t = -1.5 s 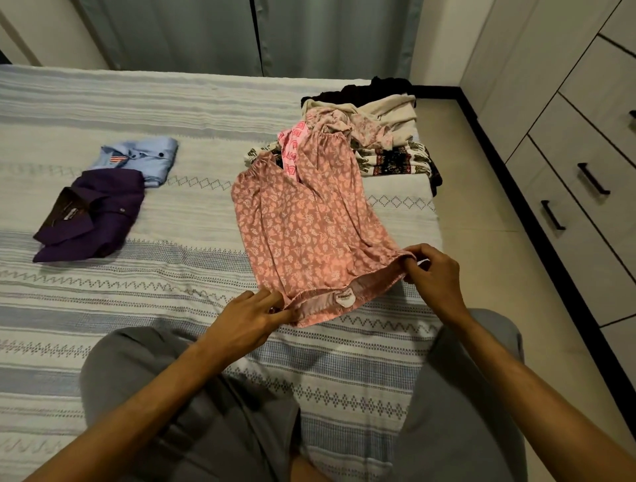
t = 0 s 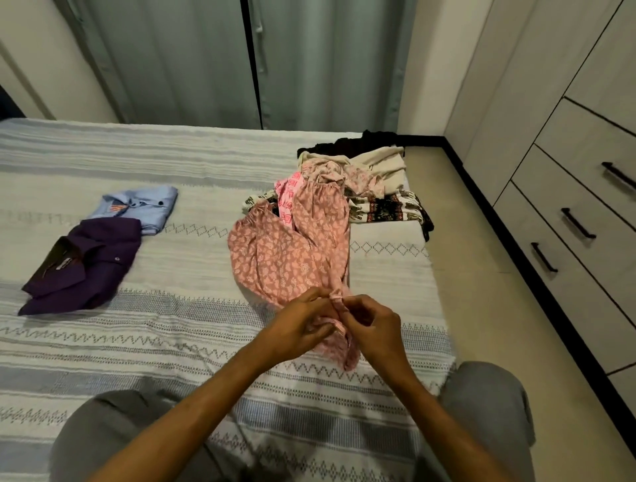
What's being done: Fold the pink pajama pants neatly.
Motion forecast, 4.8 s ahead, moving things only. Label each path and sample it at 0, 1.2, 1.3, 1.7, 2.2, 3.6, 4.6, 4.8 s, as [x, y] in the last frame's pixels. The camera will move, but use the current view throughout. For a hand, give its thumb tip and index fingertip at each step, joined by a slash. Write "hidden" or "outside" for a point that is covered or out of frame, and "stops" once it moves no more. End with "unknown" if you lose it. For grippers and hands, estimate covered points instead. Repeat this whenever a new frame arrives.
dusty pink leaf-print pajama pants: [300, 258] [388, 118] [414, 137] [394, 182] [391, 139] [426, 214] [405, 232] [384, 236]
left hand: [334, 326]/[340, 316] outside outside outside [319, 60]/[311, 88] [378, 53]/[399, 85] outside outside
right hand: [338, 310]/[339, 305] outside outside outside outside outside outside outside

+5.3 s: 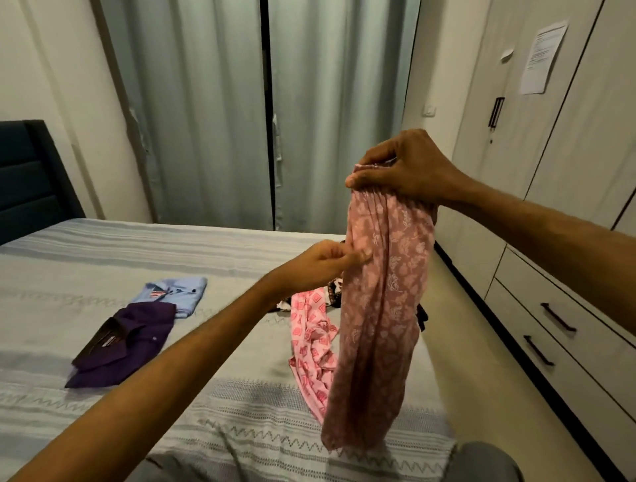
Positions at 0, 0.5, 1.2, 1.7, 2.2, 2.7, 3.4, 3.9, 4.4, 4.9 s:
dusty pink leaf-print pajama pants: [382, 308] [381, 270] [391, 265] [380, 269] [364, 275] [333, 322] [308, 378] [314, 384] [314, 385] [307, 376]
left hand: [362, 248]/[367, 267] [330, 200]/[346, 208] [318, 262]/[319, 287] [353, 279]/[336, 284] [325, 255]/[332, 258] [281, 313]/[285, 302] [236, 364]/[224, 367] [241, 366]/[230, 368] [237, 380]/[225, 399] [216, 368]/[214, 369]
right hand: [352, 177]/[356, 170] [380, 128]/[385, 121] [379, 115]/[384, 109] [362, 109]/[369, 105] [393, 113]/[401, 112] [398, 167]/[407, 169] [396, 317]/[398, 319] [386, 326]/[393, 332] [404, 339]/[410, 335] [307, 398]/[307, 393]

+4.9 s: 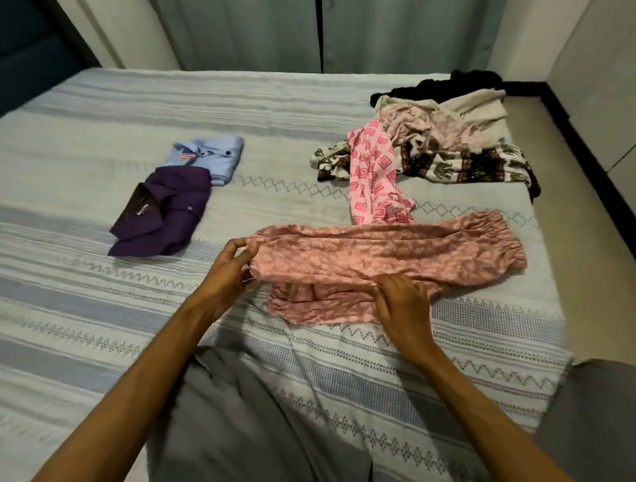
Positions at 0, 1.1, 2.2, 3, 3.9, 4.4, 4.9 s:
dusty pink leaf-print pajama pants: [376, 263] [366, 269] [344, 275] [400, 257] [400, 264] [370, 262] [320, 254]
left hand: [259, 248]/[256, 249] [256, 239]/[273, 272] [238, 265]/[228, 270] [432, 210]/[434, 227] [375, 267]/[366, 268] [339, 278]/[350, 278] [322, 254]/[320, 252]
right hand: [374, 289]/[374, 282] [329, 326]/[332, 318] [320, 335]/[321, 289] [450, 195]/[412, 219] [436, 256]/[446, 250] [343, 308]/[348, 272] [392, 262]/[391, 256]

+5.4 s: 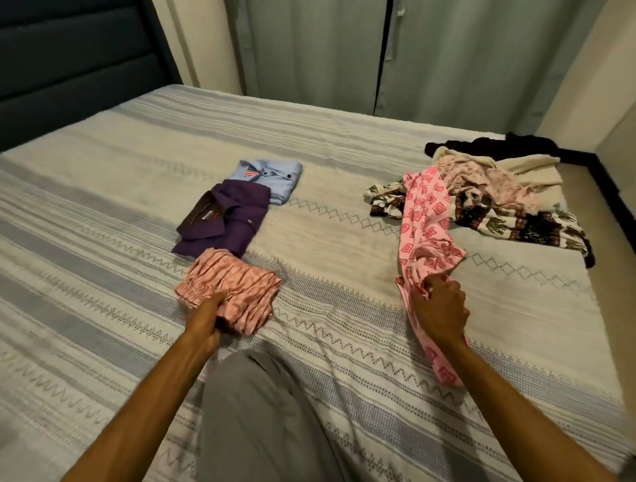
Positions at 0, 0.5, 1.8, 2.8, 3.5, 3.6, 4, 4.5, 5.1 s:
dusty pink leaf-print pajama pants: [231, 288] [243, 299] stops
bright pink diamond-print pajama pants: [427, 253] [462, 273] outside [608, 156] outside outside outside outside outside
left hand: [226, 292]/[220, 300] [438, 214]/[426, 162] outside outside outside unknown
right hand: [412, 287]/[427, 284] [456, 208]/[445, 206] unknown

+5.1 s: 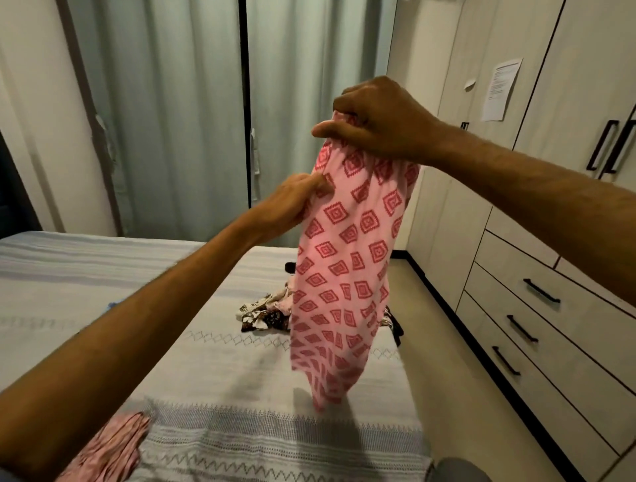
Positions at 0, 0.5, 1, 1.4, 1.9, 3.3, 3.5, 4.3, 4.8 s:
bright pink diamond-print pajama pants: [346, 258] [381, 299] [364, 268] [352, 270] [310, 279] [237, 247] [269, 344] [305, 407] [302, 415]
left hand: [330, 191]/[337, 199] [341, 314]/[337, 341] [356, 313]/[370, 312] [323, 309]/[346, 302] [270, 322]/[267, 323] [208, 264]/[199, 247] [281, 384]/[275, 361] [317, 479]/[319, 468] outside/[299, 475]
right hand: [315, 125]/[352, 132] [361, 121]/[381, 124] [365, 127]/[375, 120] [372, 124]/[377, 118] [349, 151]/[359, 151] unknown

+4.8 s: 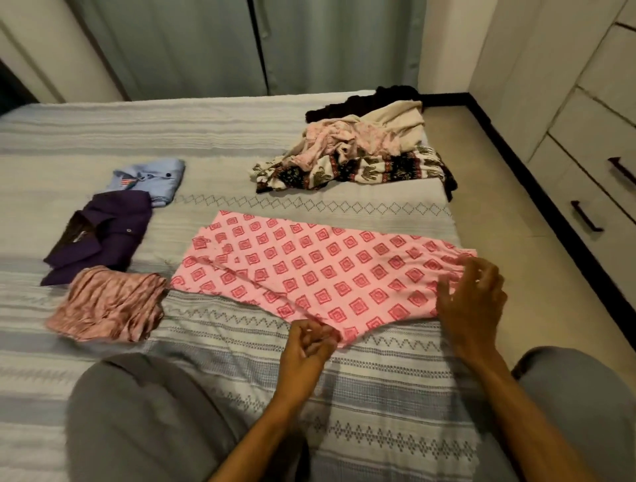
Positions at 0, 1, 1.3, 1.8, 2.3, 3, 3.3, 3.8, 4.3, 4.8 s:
bright pink diamond-print pajama pants: [323, 275] [325, 271] [312, 270] [332, 274] [328, 275] [327, 275] [321, 276] [297, 277] [276, 274] [292, 281]
left hand: [336, 343]/[322, 331] [198, 235]/[198, 246] [176, 239]/[174, 254] [207, 234]/[198, 265] [184, 236]/[183, 251] [212, 238]/[216, 240] [200, 236]/[191, 258] [203, 259]/[197, 260] [193, 241]/[199, 245] [192, 275]/[184, 280]
right hand: [440, 280]/[459, 265] [269, 282]/[268, 275] [260, 286]/[264, 282] [289, 312]/[287, 299] [291, 316]/[290, 307] [295, 320]/[297, 310] [287, 319]/[289, 311] [199, 238]/[202, 236] [199, 222]/[205, 225] [199, 229]/[204, 232]

